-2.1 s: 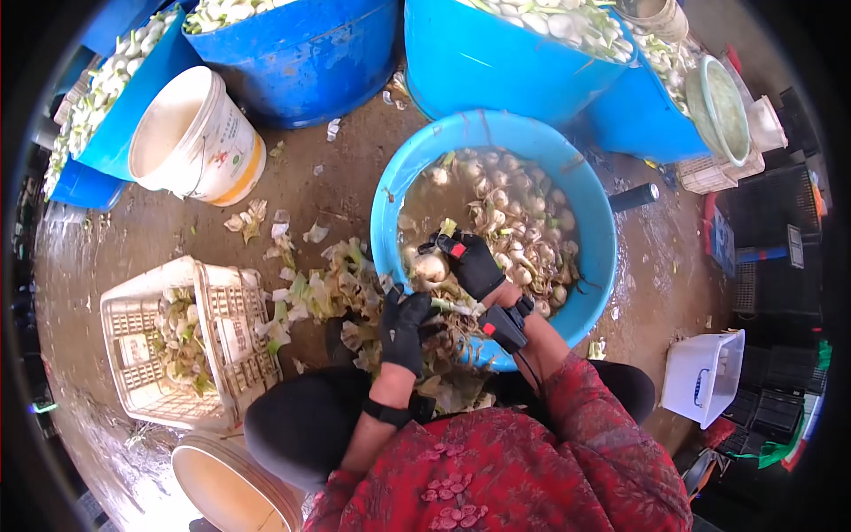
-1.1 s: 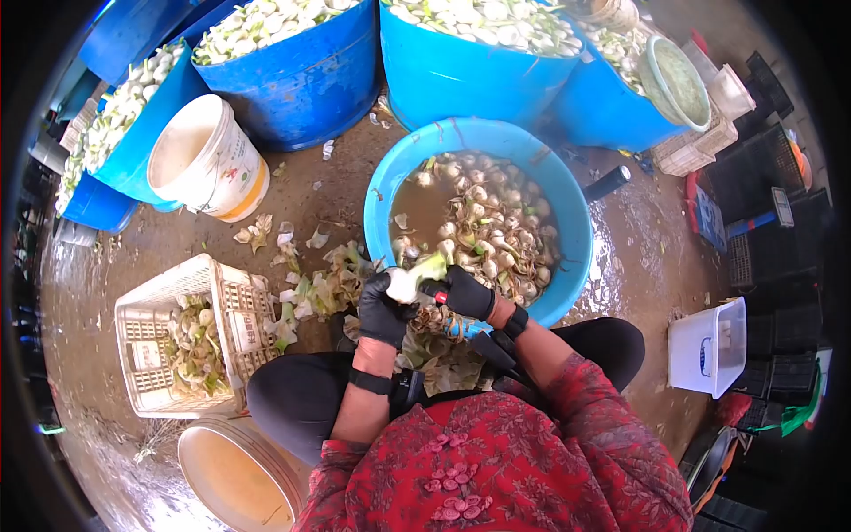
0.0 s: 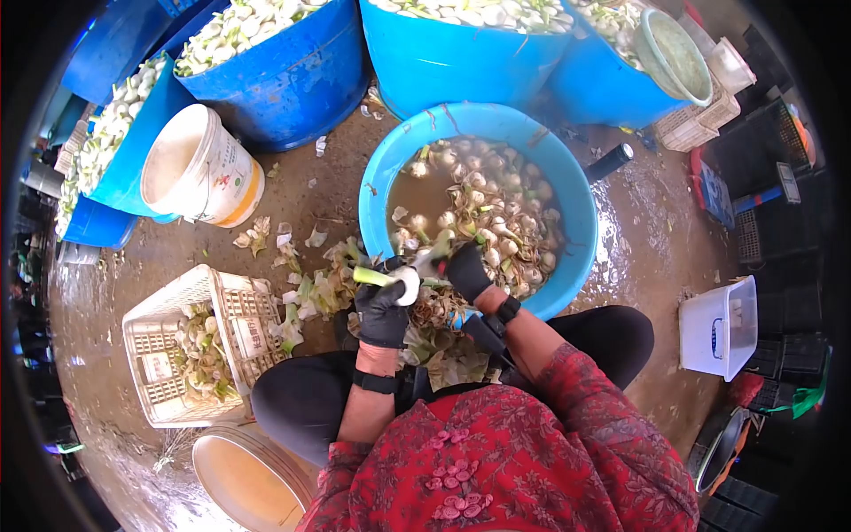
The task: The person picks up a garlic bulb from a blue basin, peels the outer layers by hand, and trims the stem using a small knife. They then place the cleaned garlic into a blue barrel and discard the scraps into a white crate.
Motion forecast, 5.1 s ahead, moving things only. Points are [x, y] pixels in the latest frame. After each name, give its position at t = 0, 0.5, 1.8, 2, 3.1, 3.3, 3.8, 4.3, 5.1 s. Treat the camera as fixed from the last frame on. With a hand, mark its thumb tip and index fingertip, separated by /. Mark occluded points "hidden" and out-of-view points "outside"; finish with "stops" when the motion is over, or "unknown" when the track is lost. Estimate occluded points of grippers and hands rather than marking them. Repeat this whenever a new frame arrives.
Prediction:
white garlic bulb with green stem: [403, 285] [400, 300] [367, 281] [378, 282] hidden hidden hidden hidden hidden
white garlic bulb with green stem: hidden hidden hidden hidden hidden hidden [386, 222] [385, 267] [393, 290]
small knife: [435, 282] [431, 270] [413, 282] [410, 284] hidden hidden [405, 206] [409, 237] [417, 302]
left hand: [401, 286]/[392, 263] [391, 277]/[402, 269] [344, 273]/[361, 261] [355, 273]/[374, 258] [367, 272]/[359, 269] [380, 265]/[375, 264] [376, 259]/[378, 256] [392, 271]/[378, 256] [364, 272]/[387, 270]
right hand: [434, 272]/[436, 262] [421, 302]/[406, 281] [434, 358]/[425, 350] [411, 305]/[409, 287] [462, 88]/[445, 81] [416, 188]/[426, 168] [404, 225]/[400, 213] [431, 246]/[425, 258] [418, 295]/[416, 288]

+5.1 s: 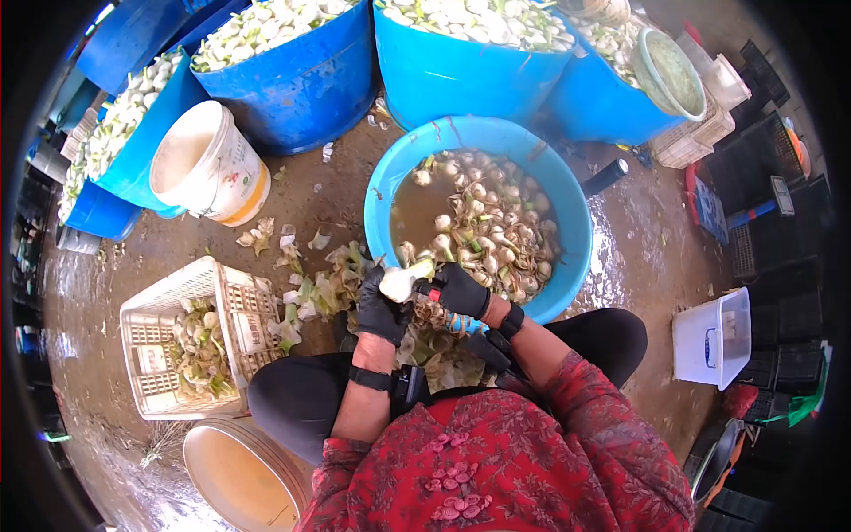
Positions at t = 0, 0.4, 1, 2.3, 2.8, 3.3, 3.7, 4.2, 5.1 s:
white garlic bulb with green stem: [398, 285] [405, 281] [405, 277] [376, 281] hidden hidden hidden hidden hidden
white garlic bulb with green stem: [406, 251] [406, 251] [406, 251] [406, 251] [406, 251] [399, 252] [391, 261] [403, 275] [393, 275]
small knife: [420, 297] [430, 273] [439, 277] hidden hidden hidden hidden hidden [412, 282]
left hand: [371, 267]/[392, 266] [385, 269]/[409, 268] [418, 290]/[402, 265] [347, 274]/[369, 259] [386, 267]/[390, 261] [391, 266]/[392, 258] [388, 255]/[392, 252] [428, 284]/[393, 263] [370, 264]/[389, 262]
right hand: [422, 290]/[419, 284] [424, 276]/[422, 265] [430, 272]/[425, 252] [401, 304]/[397, 265] [459, 102]/[452, 102] [400, 261]/[397, 247] [412, 266]/[406, 250] [408, 271]/[403, 263] [408, 282]/[408, 272]

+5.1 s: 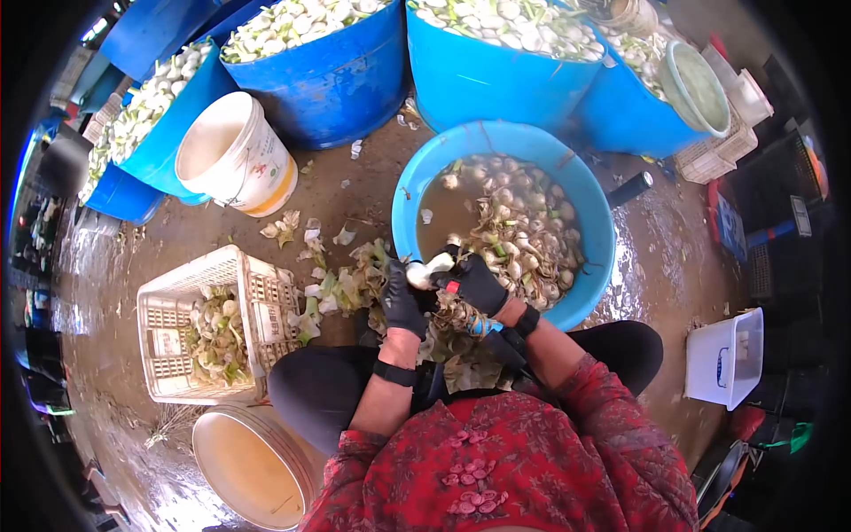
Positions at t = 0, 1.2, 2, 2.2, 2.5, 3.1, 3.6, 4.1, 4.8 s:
white garlic bulb with green stem: [420, 275] [434, 278] [400, 275] [410, 276] [392, 167] hidden hidden hidden hidden
white garlic bulb with green stem: hidden hidden hidden hidden hidden hidden hidden [463, 225] [427, 269]
small knife: [439, 283] [458, 266] hidden hidden hidden hidden hidden hidden [458, 264]
left hand: [397, 263]/[416, 262] [445, 290]/[424, 266] [375, 269]/[397, 252] [400, 269]/[406, 258] [394, 265]/[396, 255] [419, 270]/[421, 265] [434, 261]/[437, 256] [435, 255]/[436, 251] [418, 260]/[425, 259]
right hand: [435, 282]/[435, 273] [449, 273]/[447, 264] [421, 336]/[413, 325] [417, 307]/[414, 264] [415, 164]/[399, 163] [485, 211]/[486, 211] [484, 213]/[505, 190] [476, 231]/[476, 221] [467, 263]/[479, 264]

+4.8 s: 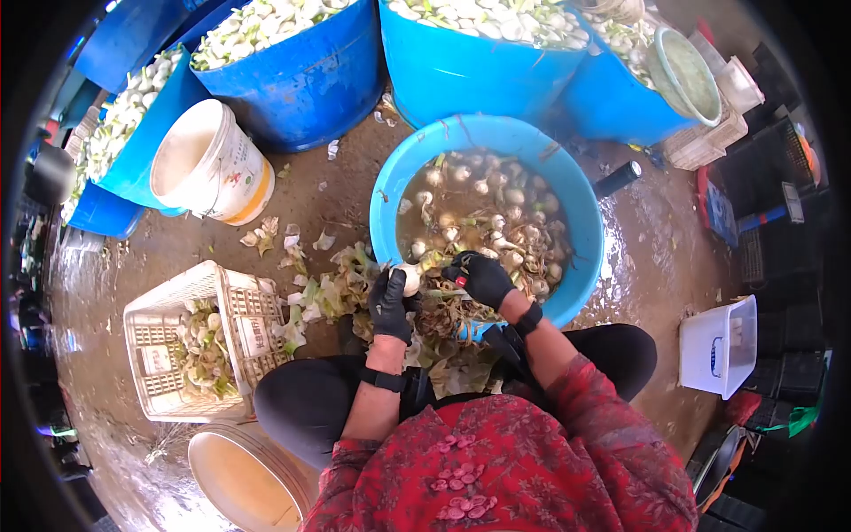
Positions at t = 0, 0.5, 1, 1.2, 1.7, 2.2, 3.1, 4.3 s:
white garlic bulb with green stem: [406, 279] [405, 283] [411, 289] [412, 295] [414, 294] [403, 310] [390, 298] [403, 320]
small knife: [439, 271] [425, 288] [430, 299] [439, 287] [439, 286] [439, 285] [422, 300] [438, 299]
left hand: [396, 272]/[403, 268] [417, 290]/[398, 270] [389, 276]/[418, 276] [383, 274]/[414, 272] [407, 297]/[409, 271] [388, 280]/[414, 282] [368, 282]/[383, 281] [383, 287]/[420, 275]
right hand: [448, 271]/[461, 270] [421, 277]/[425, 295] [425, 296]/[423, 282] [436, 288]/[430, 280] [433, 305]/[435, 292] [423, 308]/[412, 288] [433, 327]/[430, 325] [427, 321]/[424, 308]

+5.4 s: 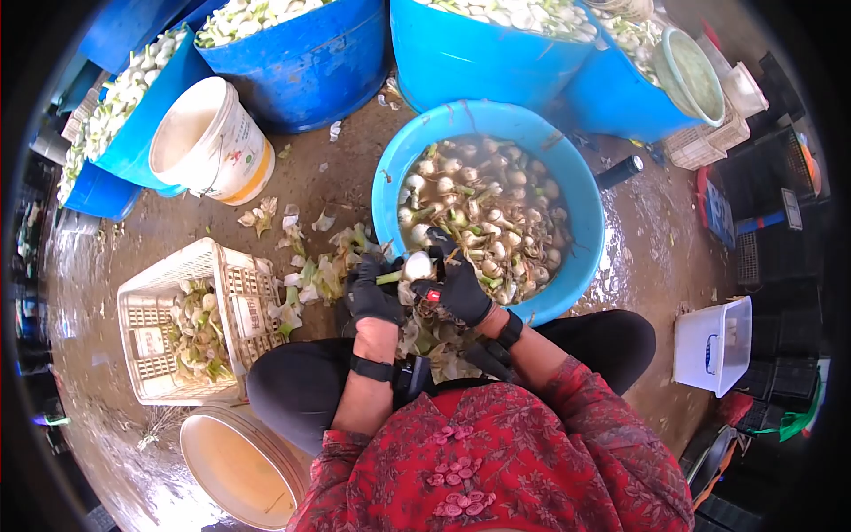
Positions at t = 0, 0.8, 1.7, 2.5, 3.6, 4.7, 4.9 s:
left hand: [367, 256]/[371, 259] [362, 253]/[364, 250] [430, 269]/[425, 277] [434, 261]/[435, 270] [428, 273]/[408, 249] [397, 256]/[420, 261] [416, 264]/[423, 258]
right hand: [417, 285]/[434, 233] [432, 261]/[428, 252] [465, 189]/[468, 190] [423, 222]/[425, 213] [443, 246]/[438, 265] [437, 275]/[433, 269] [442, 271]/[440, 262]

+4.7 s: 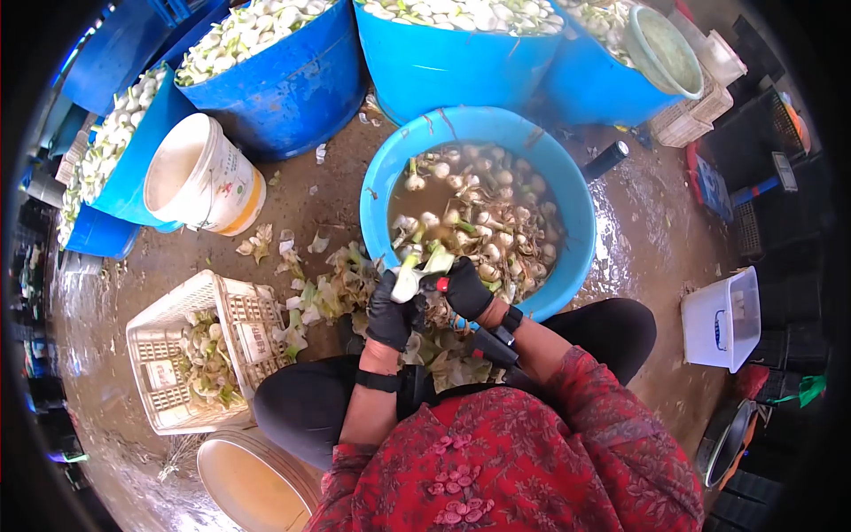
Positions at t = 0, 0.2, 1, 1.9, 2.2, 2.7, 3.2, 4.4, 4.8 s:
white garlic bulb with green stem: [406, 285] [402, 281] [398, 283] [370, 280] [401, 286] hidden hidden hidden hidden
left hand: [384, 271]/[408, 273] [402, 276]/[410, 270] [420, 290]/[389, 270] [354, 278]/[372, 264] [418, 287]/[409, 275] [407, 273]/[406, 269] [400, 269]/[402, 265] [415, 284]/[390, 263] [384, 271]/[399, 268]
right hand: [425, 285]/[421, 280] [430, 281]/[427, 272] [419, 276]/[416, 267] [417, 325]/[414, 308] [410, 278]/[418, 271] [450, 128]/[452, 127] [408, 223]/[421, 216] [414, 260]/[415, 280] [431, 290]/[433, 282]

